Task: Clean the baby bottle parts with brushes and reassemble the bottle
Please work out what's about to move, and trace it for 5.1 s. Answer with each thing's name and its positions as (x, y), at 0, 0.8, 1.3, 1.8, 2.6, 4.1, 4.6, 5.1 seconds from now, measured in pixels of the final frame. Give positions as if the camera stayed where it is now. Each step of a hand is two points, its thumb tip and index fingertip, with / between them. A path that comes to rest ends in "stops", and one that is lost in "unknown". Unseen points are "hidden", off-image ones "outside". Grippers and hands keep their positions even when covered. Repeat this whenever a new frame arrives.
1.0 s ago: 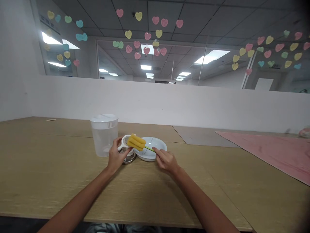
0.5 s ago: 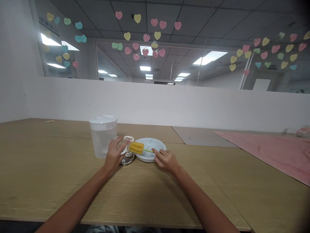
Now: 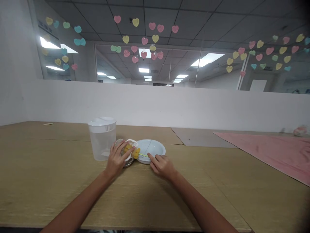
yellow sponge brush with green handle: (139, 154) (159, 142) (179, 152) (175, 151) (168, 149) (168, 149) (168, 149) hidden
clear baby bottle with white handles: (125, 151) hidden hidden (138, 165) (137, 170) stops
thin wire straw brush: (149, 146) hidden hidden hidden (146, 153) (148, 124) (146, 125) (143, 128)
right hand: (152, 161)/(148, 154) (164, 151)/(163, 150) (175, 157)/(173, 156) unknown

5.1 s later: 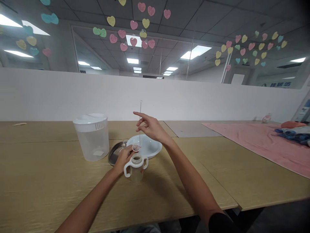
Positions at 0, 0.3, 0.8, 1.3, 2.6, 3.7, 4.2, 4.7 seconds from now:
thin wire straw brush: (140, 124) (139, 128) (143, 131) (142, 131) (137, 134) (137, 142) hidden hidden
right hand: (142, 127)/(133, 114) (140, 133)/(128, 121) (144, 134)/(132, 131) (141, 135)/(132, 133) (135, 125)/(131, 117) (132, 133)/(136, 142) (135, 143)/(130, 142) (132, 144)/(129, 143)

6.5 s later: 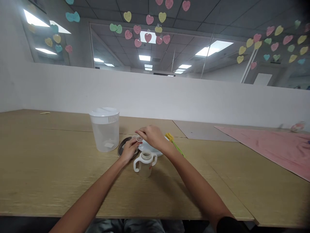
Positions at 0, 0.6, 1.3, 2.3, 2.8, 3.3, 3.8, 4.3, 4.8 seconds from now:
clear bottle straw with white weight: (139, 140) (147, 135) (146, 133) (149, 134) stops
right hand: (137, 132)/(140, 138) (161, 109)/(159, 118) (163, 110)/(161, 115) (165, 110)/(163, 115) (164, 111)/(162, 116) (166, 109)/(164, 114) (166, 108)/(164, 114) (165, 110)/(164, 115) (164, 113)/(163, 117)

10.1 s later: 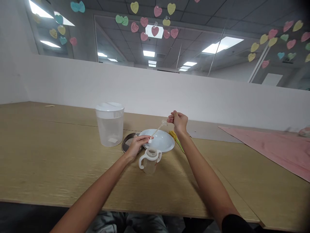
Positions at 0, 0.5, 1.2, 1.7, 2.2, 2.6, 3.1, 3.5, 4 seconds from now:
left hand: (150, 139)/(153, 138) (151, 140)/(153, 139) (151, 140)/(153, 139) (151, 138)/(153, 137) (149, 136)/(151, 136) (147, 134)/(150, 135) (147, 135)/(148, 134) (147, 135)/(149, 136) (150, 137)/(152, 138)

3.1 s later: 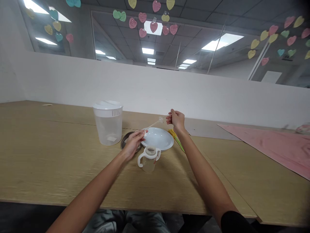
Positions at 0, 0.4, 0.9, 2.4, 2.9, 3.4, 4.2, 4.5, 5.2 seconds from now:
thin wire straw brush: (165, 118) (165, 119) (167, 118) (165, 114) (164, 120) (163, 120) (159, 122) (158, 122) (164, 117)
clear bottle straw with white weight: (153, 125) (153, 127) (155, 128) (152, 126) (152, 128) (151, 126) (142, 124) (142, 125) (149, 125)
left hand: (146, 133)/(147, 132) (146, 133)/(148, 134) (149, 136)/(151, 137) (147, 135)/(145, 135) (145, 135)/(147, 134) (142, 130)/(144, 132) (131, 128)/(131, 128) (130, 128)/(132, 128) (133, 129)/(139, 130)
right hand: (171, 109)/(170, 114) (172, 109)/(169, 113) (174, 108)/(171, 112) (173, 99)/(172, 105) (168, 112)/(168, 115) (166, 116)/(166, 119) (160, 120)/(163, 123) (160, 120)/(164, 124) (167, 112)/(169, 117)

